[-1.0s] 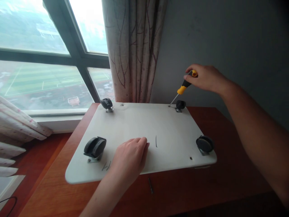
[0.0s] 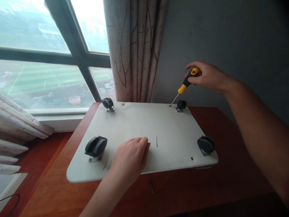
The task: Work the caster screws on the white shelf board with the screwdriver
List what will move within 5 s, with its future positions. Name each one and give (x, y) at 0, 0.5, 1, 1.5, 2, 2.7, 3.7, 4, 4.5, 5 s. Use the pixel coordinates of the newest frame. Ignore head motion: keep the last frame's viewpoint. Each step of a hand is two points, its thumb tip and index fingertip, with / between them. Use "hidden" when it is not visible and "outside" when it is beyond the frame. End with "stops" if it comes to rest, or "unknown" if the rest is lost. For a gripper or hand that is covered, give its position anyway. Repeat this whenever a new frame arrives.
yellow and black screwdriver: (185, 85) (186, 86) (185, 85) (185, 85) (188, 84) (230, 83) (224, 143) (222, 144) (224, 152) (175, 209)
left hand: (148, 144)/(144, 154) (148, 144)/(143, 154) (148, 143)/(144, 152) (167, 112)/(165, 111) unknown
right hand: (185, 78)/(183, 71) (188, 77)/(188, 71) (186, 78)/(187, 71) (185, 73)/(185, 71) (192, 75)/(187, 73) (249, 72)/(241, 61) (245, 140)/(241, 128) (243, 141)/(239, 130) (246, 150)/(248, 136) outside/(194, 196)

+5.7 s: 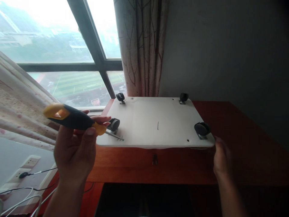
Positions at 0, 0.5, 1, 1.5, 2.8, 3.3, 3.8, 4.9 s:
yellow and black screwdriver: (86, 123) (92, 123) (99, 127) (105, 115) (107, 115) (108, 116) stops
left hand: (99, 128)/(87, 112) (104, 128)/(96, 112) (106, 135)/(102, 115) (116, 122)/(107, 113) (83, 99)/(103, 93) (82, 100)/(106, 93) (86, 101)/(106, 96) (105, 107)/(101, 95)
right hand: (217, 139)/(211, 137) (214, 139)/(205, 141) (215, 138)/(205, 140) (216, 139)/(205, 139) (214, 139)/(205, 138) stops

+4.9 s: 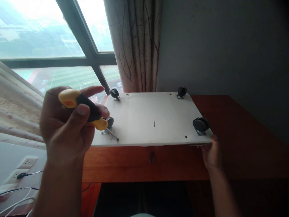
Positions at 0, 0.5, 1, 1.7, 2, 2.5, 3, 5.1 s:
yellow and black screwdriver: (93, 115) (90, 116) (89, 116) (87, 117) (93, 113) (87, 116) (81, 117) hidden
right hand: (213, 134)/(203, 132) (213, 135)/(203, 132) (213, 135)/(202, 133) (213, 134)/(202, 132) (213, 135)/(202, 131) (213, 134)/(203, 131) (219, 137)/(204, 136) (116, 138)/(112, 142)

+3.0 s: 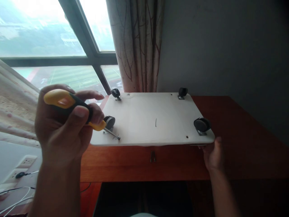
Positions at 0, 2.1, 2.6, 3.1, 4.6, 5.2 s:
yellow and black screwdriver: (86, 116) hidden hidden (81, 115) (120, 71) (120, 72)
metal screw: (119, 138) hidden (140, 144) (155, 157) stops
right hand: (220, 137)/(204, 136) (117, 137)/(113, 141) (141, 147)/(133, 146) (163, 160)/(153, 157) (216, 136)/(214, 131) (215, 136)/(214, 131)

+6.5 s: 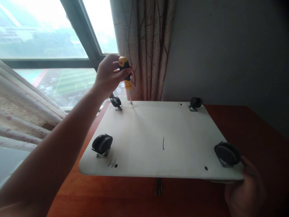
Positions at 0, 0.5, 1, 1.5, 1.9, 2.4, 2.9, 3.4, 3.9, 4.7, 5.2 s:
left hand: (132, 73)/(123, 64) (129, 66)/(123, 60) (126, 63)/(123, 60) (123, 60)/(127, 59) (123, 59)/(127, 58) (126, 59)/(130, 60) (128, 61)/(130, 61) (129, 61)/(128, 61) (129, 63)/(124, 62) (125, 58)/(129, 61) (128, 60)/(125, 60)

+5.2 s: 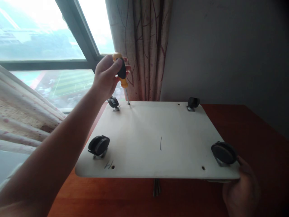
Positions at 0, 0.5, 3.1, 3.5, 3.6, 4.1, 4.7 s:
yellow and black screwdriver: (123, 78) (119, 78) (68, 93) (75, 124) (81, 136) (99, 184) outside
metal screw: (129, 103) (129, 103) (129, 102) (147, 138) (158, 174) (160, 188) hidden
left hand: (123, 62)/(121, 62) (125, 63)/(116, 61) (78, 85)/(58, 78) (100, 122)/(76, 114) (107, 137)/(83, 128) (124, 185)/(106, 183) outside
right hand: (241, 166)/(234, 157) (240, 166)/(233, 156) (130, 101)/(127, 104) (150, 142)/(148, 143) (164, 179)/(160, 179) (172, 193)/(164, 188) outside/(174, 199)

